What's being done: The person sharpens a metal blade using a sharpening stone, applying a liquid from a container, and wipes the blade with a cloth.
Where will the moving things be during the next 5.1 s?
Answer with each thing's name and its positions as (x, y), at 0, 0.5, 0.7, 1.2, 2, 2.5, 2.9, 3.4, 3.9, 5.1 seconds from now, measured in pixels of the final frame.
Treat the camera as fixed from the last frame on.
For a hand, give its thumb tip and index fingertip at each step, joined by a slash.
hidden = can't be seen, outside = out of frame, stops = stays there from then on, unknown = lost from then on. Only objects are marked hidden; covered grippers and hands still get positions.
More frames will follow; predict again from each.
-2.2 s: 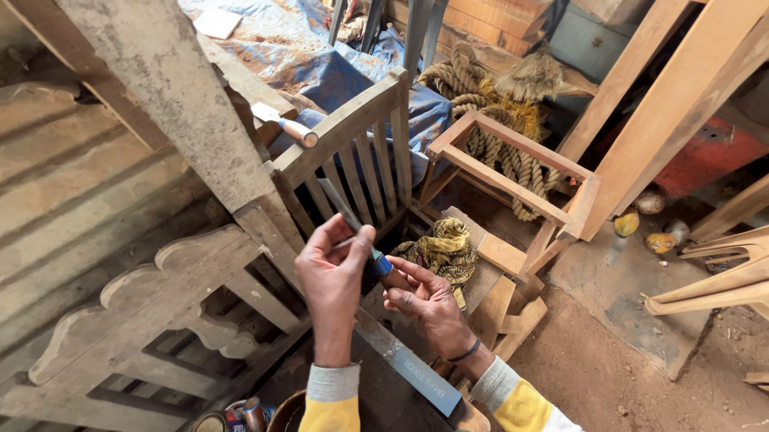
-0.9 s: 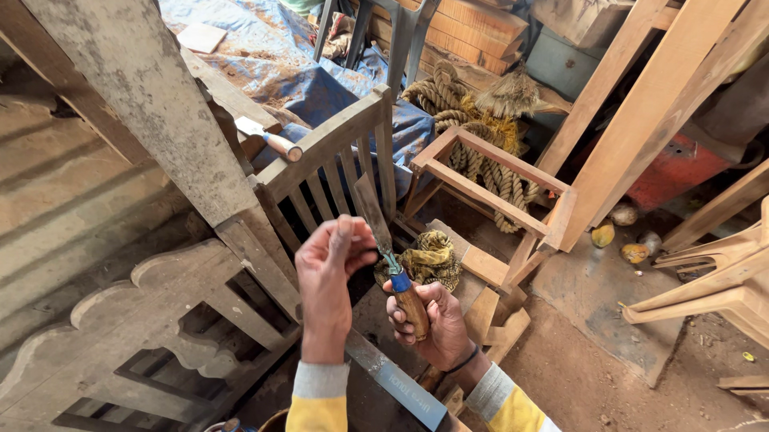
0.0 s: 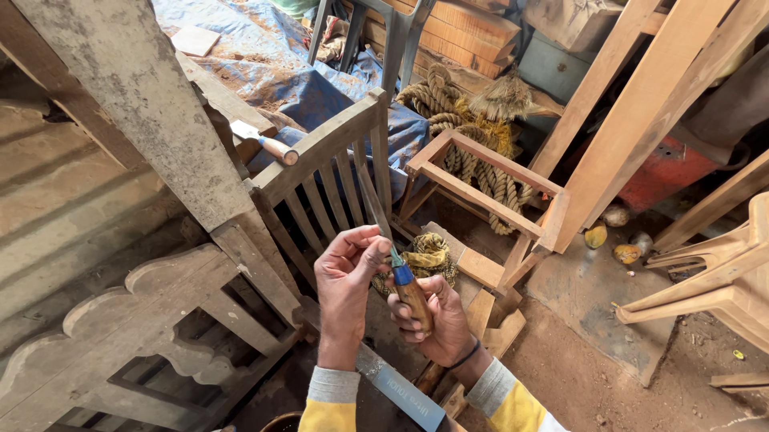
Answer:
wide chisel with wooden handle and blue collar: (394, 256) (394, 257) (390, 247) (381, 249) (373, 259) (379, 258) (378, 262) (378, 268) (375, 264) (334, 128)
left hand: (383, 242)/(378, 230) (390, 243)/(382, 226) (378, 239)/(375, 218) (370, 240)/(368, 221) (362, 241)/(362, 233) (356, 242)/(368, 229) (372, 244)/(370, 227) (380, 253)/(373, 225) (370, 243)/(365, 220) (319, 232)/(317, 228)
right hand: (423, 279)/(390, 284) (422, 275)/(384, 284) (418, 271)/(389, 268) (402, 278)/(390, 262) (393, 287)/(382, 270) (397, 287)/(389, 267) (391, 295)/(390, 270) (384, 302)/(394, 275) (380, 300)/(389, 275) (345, 156)/(352, 142)

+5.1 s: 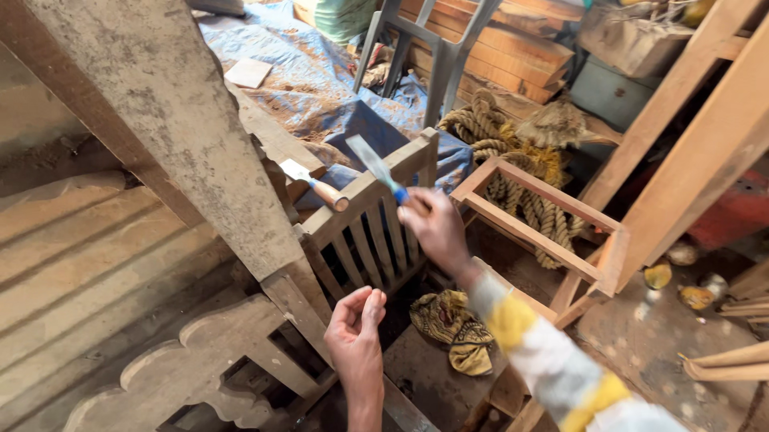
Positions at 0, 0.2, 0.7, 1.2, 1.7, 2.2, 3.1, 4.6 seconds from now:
wide chisel with wooden handle and blue collar: (394, 187) (359, 158) (348, 167) (318, 182) stops
left hand: (374, 296)/(371, 289) (351, 304)/(352, 300) (341, 310)/(343, 308) (311, 366)/(319, 376) outside outside outside (334, 391)/(327, 369)
right hand: (402, 213)/(408, 196) (366, 174)/(370, 164) (354, 179)/(357, 170) (384, 223)/(387, 213) (380, 406)/(378, 408) (397, 412)/(393, 413) outside (376, 417)/(368, 415)

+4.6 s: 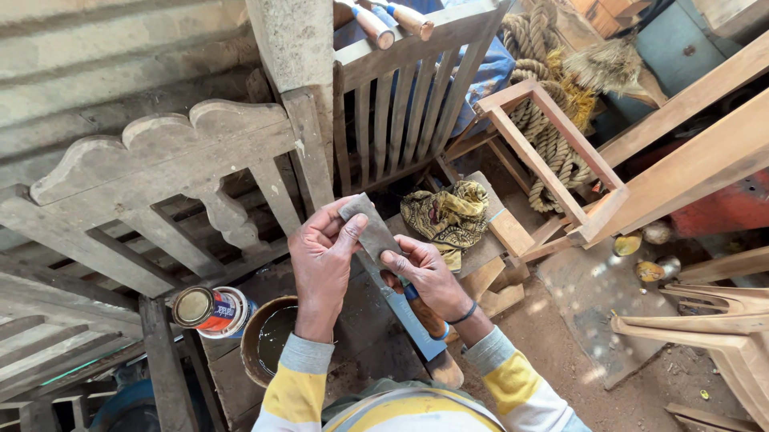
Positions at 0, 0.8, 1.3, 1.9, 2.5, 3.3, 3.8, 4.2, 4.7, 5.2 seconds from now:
wide chisel with blue collar and blue end ring: (401, 277) (412, 253) (420, 245) (430, 251) (417, 225) (414, 258) (417, 262) (417, 279) (419, 279) (412, 277)
left hand: (361, 217)/(358, 198) (370, 211)/(360, 189) (403, 207)/(377, 175) (389, 193)/(398, 194) (373, 176)/(384, 185) (354, 195)/(362, 195) (352, 200)/(371, 194) (378, 206)/(383, 203) (389, 213)/(390, 205) (397, 219)/(398, 211)
right hand: (387, 256)/(376, 255) (397, 251)/(393, 252) (404, 245)/(405, 211) (399, 252)/(419, 204) (420, 261)/(425, 223) (425, 292)/(426, 261) (430, 293)/(423, 270) (434, 294)/(401, 290) (434, 289)/(402, 280) (417, 287)/(399, 274)

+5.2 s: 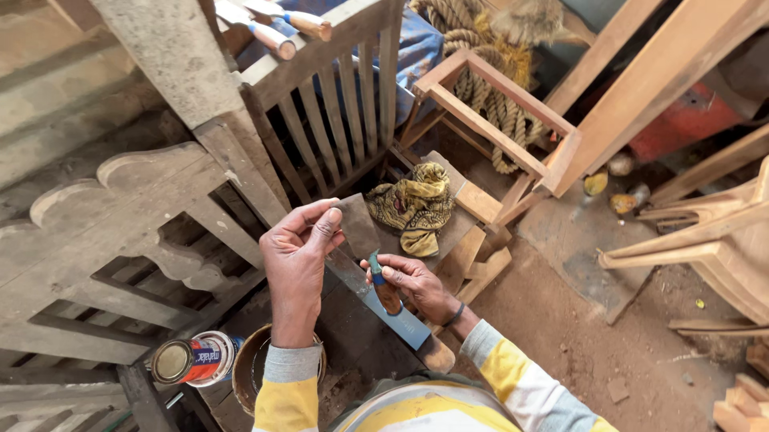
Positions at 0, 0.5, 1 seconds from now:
wide chisel with blue collar and blue end ring: (374, 263) (379, 266) (415, 256)
left hand: (334, 211)/(335, 203) (334, 210)/(340, 213) (381, 198)/(386, 194)
right hand: (386, 271)/(367, 264) (390, 274)/(372, 268) (424, 262)/(402, 259)

